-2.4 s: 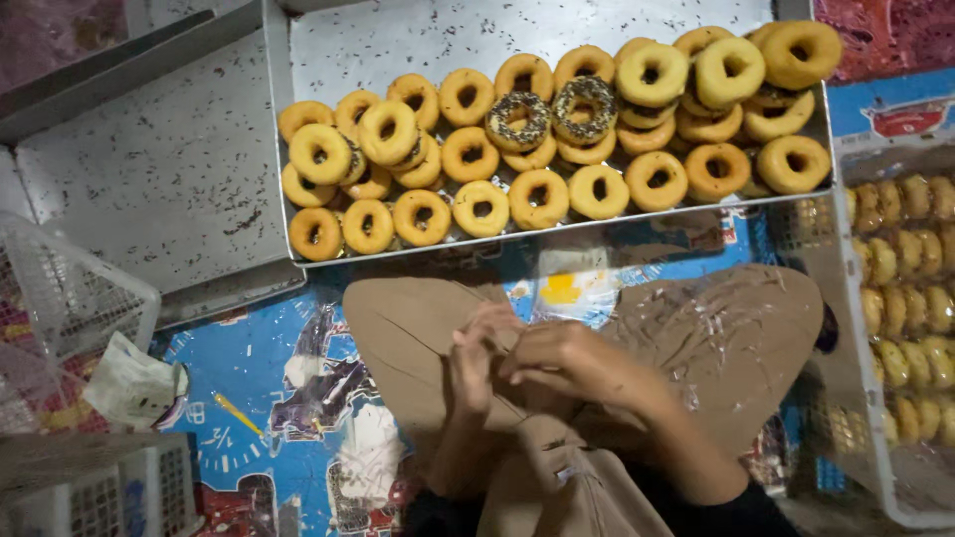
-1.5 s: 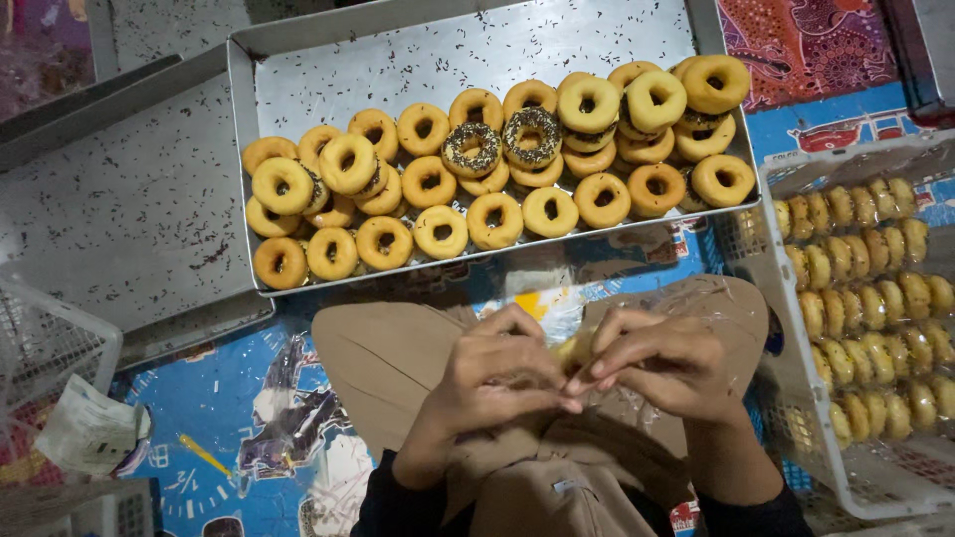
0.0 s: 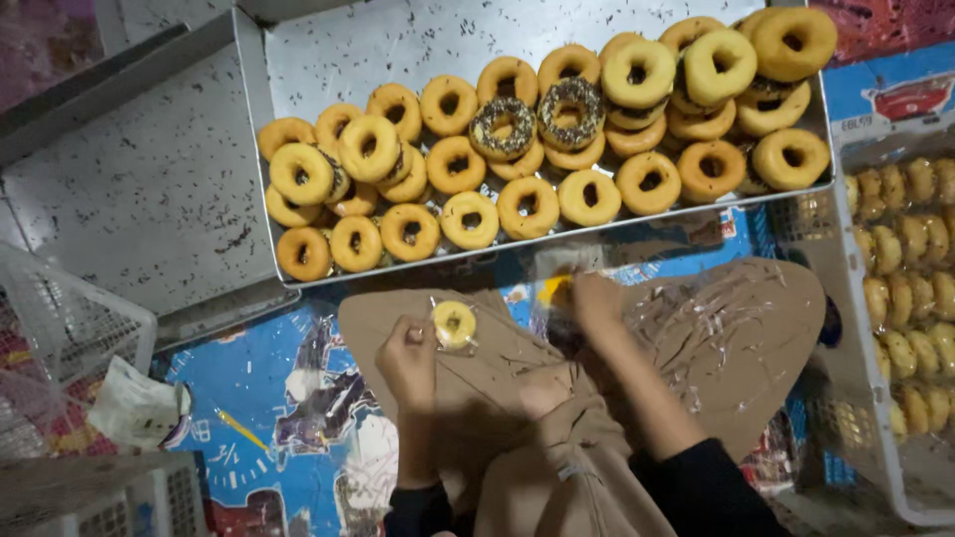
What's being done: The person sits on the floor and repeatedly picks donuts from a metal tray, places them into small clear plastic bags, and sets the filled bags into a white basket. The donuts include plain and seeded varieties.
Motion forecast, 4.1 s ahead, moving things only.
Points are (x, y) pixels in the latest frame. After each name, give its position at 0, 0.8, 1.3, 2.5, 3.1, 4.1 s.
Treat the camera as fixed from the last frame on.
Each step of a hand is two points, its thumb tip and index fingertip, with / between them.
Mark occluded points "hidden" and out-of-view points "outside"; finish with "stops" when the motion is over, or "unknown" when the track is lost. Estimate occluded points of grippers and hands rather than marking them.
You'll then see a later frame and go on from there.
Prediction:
pale yellow donut: (454, 322) (496, 278) stops
golden donut with sprinkles: (528, 207) (528, 207) (522, 210) (453, 307) (590, 363) (450, 315)
small clear plastic bag: (452, 327) (496, 278) stops
small clear plastic bag: (557, 292) (567, 279) (450, 312) (449, 304) (582, 360) (451, 320)
left hand: (434, 324)/(427, 331) (571, 338)/(560, 299) (427, 305)/(430, 291) (480, 314)/(490, 263) (559, 403)/(555, 377) (434, 334)/(427, 333)
right hand: (556, 302)/(570, 302) (574, 329)/(573, 282) (503, 235)/(548, 205) (530, 337)/(527, 318) (600, 377)/(588, 361) (483, 329)/(484, 342)

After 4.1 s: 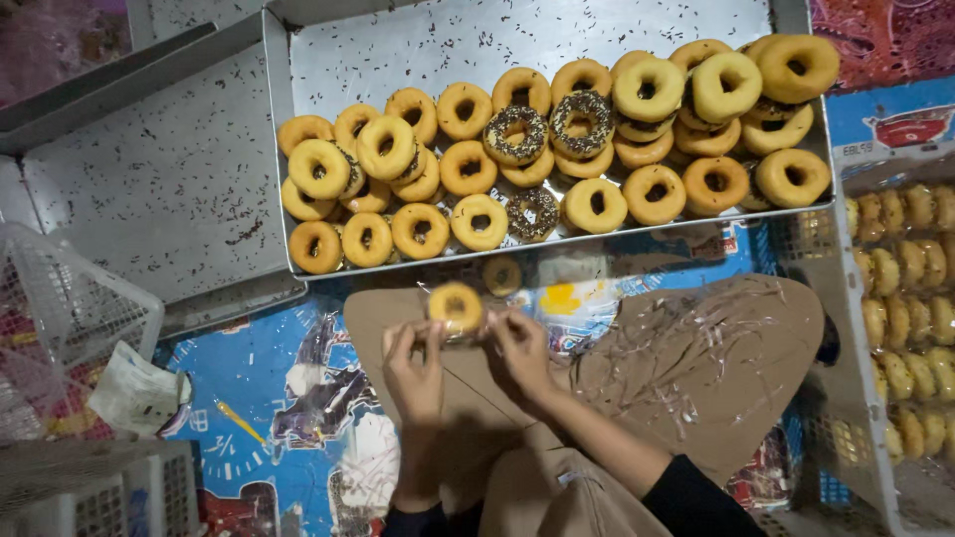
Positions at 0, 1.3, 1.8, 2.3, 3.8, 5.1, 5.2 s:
golden donut with sprinkles: (455, 309) (499, 275) hidden hidden hidden hidden hidden
yellow donut with sprinkles: (595, 204) (595, 204) (554, 299) (476, 322) (501, 390) (499, 274) (499, 274)
small clear plastic bag: (455, 315) (499, 275) hidden hidden hidden hidden hidden
small clear plastic bag: hidden (490, 312) (460, 304) (461, 303) (500, 395) (499, 274) (499, 274)
left hand: (439, 327)/(432, 326) (457, 307)/(473, 292) (426, 298)/(446, 278) (446, 305)/(460, 266) (484, 328)/(483, 327) (592, 298)/(597, 282) (624, 328)/(629, 296)
right hand: (487, 325)/(487, 338) (537, 336)/(537, 294) (556, 327)/(574, 253) (504, 337)/(509, 314) (611, 351)/(607, 311) (598, 328)/(589, 316) (613, 329)/(609, 303)

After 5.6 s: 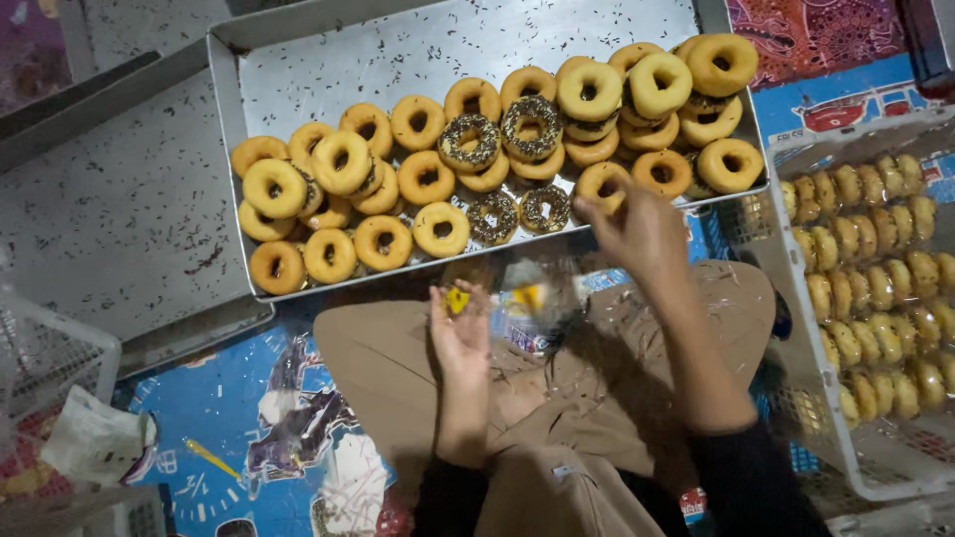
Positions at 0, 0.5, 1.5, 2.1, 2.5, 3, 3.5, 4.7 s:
yellow donut with sprinkles: (469, 274) (469, 274) (469, 274) (469, 274) (469, 274) (473, 283) (515, 318) (826, 187)
golden donut with sprinkles: (604, 188) (502, 337) (534, 319) (482, 378) (425, 359) (527, 319) (546, 324) (803, 189)
small clear plastic bag: (469, 274) (469, 274) (469, 274) (469, 274) (469, 274) (473, 282) (519, 317) hidden
small clear plastic bag: (458, 300) (449, 302) (531, 327) (481, 381) (426, 364) (527, 320) (542, 327) (803, 189)
left hand: (431, 290)/(444, 288) (424, 302)/(443, 283) (526, 366)/(525, 351) (456, 309)/(454, 308) (398, 361)/(394, 371) (472, 308)/(463, 281) (493, 303)/(523, 302) (475, 294)/(463, 290)
right hand: (577, 229)/(599, 222) (509, 353)/(519, 296) (545, 354)/(540, 334) (546, 365)/(528, 324) (470, 358)/(476, 367) (519, 328)/(518, 302) (560, 324)/(559, 292) (824, 220)/(844, 194)

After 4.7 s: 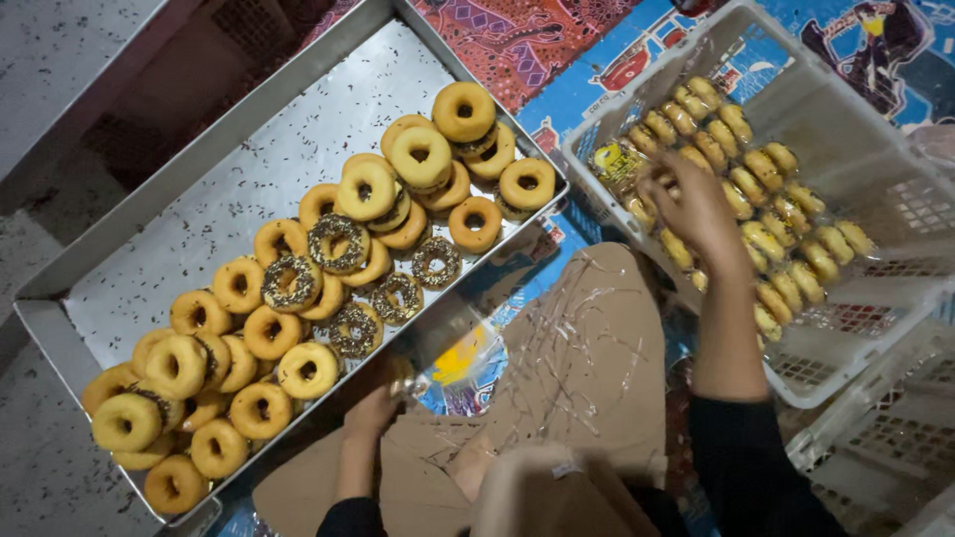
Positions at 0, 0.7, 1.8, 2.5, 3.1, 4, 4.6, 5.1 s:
browned donut with sprinkles: (475, 224) (475, 224) (475, 224) (475, 224) (485, 233) (401, 458) (383, 439) (377, 474)
small clear plastic bag: hidden hidden (454, 366) (462, 360) (405, 409) (390, 422) (383, 441) (440, 485)
left hand: (406, 392)/(396, 392) (453, 388)/(485, 364) (389, 435)/(408, 425) (439, 407)/(447, 393) (372, 418)/(378, 409) (357, 435)/(358, 402) (378, 450)/(377, 395) (429, 511)/(414, 501)
right hand: (641, 203)/(646, 173) (491, 437)/(459, 378) (451, 360)/(442, 340) (483, 403)/(462, 374) (465, 249)/(504, 222) (432, 463)/(393, 418) (418, 466)/(414, 442) (438, 494)/(421, 480)

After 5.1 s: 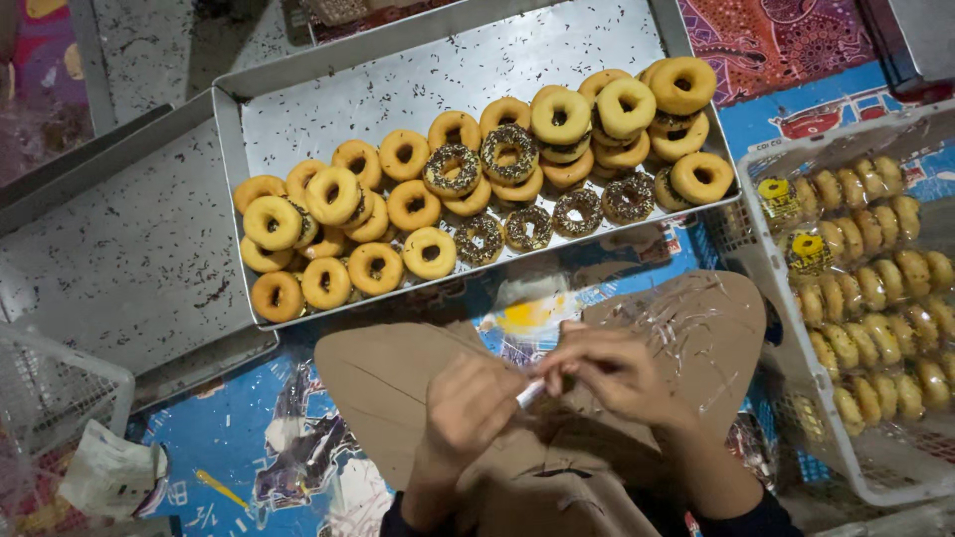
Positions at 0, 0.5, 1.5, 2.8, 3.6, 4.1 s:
browned donut with sprinkles: (478, 348) (483, 375) (452, 319) (456, 309) stops
small clear plastic bag: (533, 382) (484, 381) (451, 319) (456, 309) stops
left hand: (521, 397)/(513, 382) (476, 413)/(471, 403) (438, 322)/(433, 327) (357, 434)/(341, 421) (504, 325)/(479, 302) (475, 308)/(482, 289)
right hand: (547, 381)/(537, 362) (571, 343)/(565, 321) (547, 304)/(553, 300) (526, 306)/(528, 294) (529, 316)/(522, 307) (562, 363)/(554, 324)

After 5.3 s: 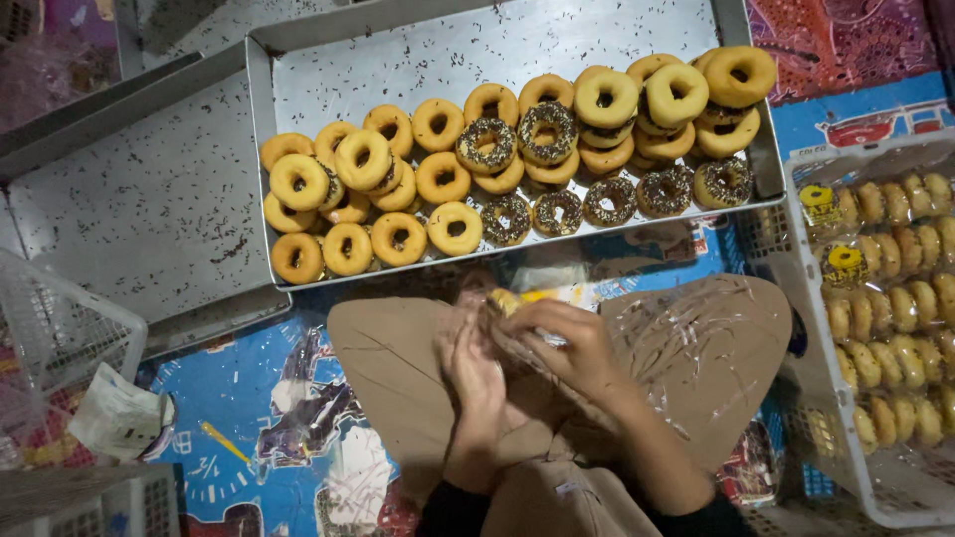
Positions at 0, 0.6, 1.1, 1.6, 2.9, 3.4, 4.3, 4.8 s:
golden donut with sprinkles: (512, 307) (553, 340) (479, 387) (465, 325) (476, 293) stops
yellow donut with sprinkles: (455, 228) (455, 228) (455, 228) (455, 228) (455, 228) (455, 228) (468, 258) (427, 323)
small clear plastic bag: (480, 316) (548, 349) (480, 387) (465, 328) (476, 293) stops
small clear plastic bag: hidden hidden hidden (539, 310) (613, 333) (683, 266) (394, 329) (416, 316)
left hand: (471, 317)/(448, 300) (536, 370)/(533, 362) (451, 332)/(445, 328) (443, 329)/(436, 334) (599, 367)/(597, 358) (544, 278)/(532, 281) (364, 328)/(383, 310) (420, 323)/(407, 290)
right hand: (516, 350)/(511, 333) (557, 385)/(550, 370) (508, 367)/(504, 335) (527, 307)/(547, 308) (566, 348)/(549, 326) (662, 309)/(663, 272) (471, 280)/(485, 234) (476, 345)/(462, 315)

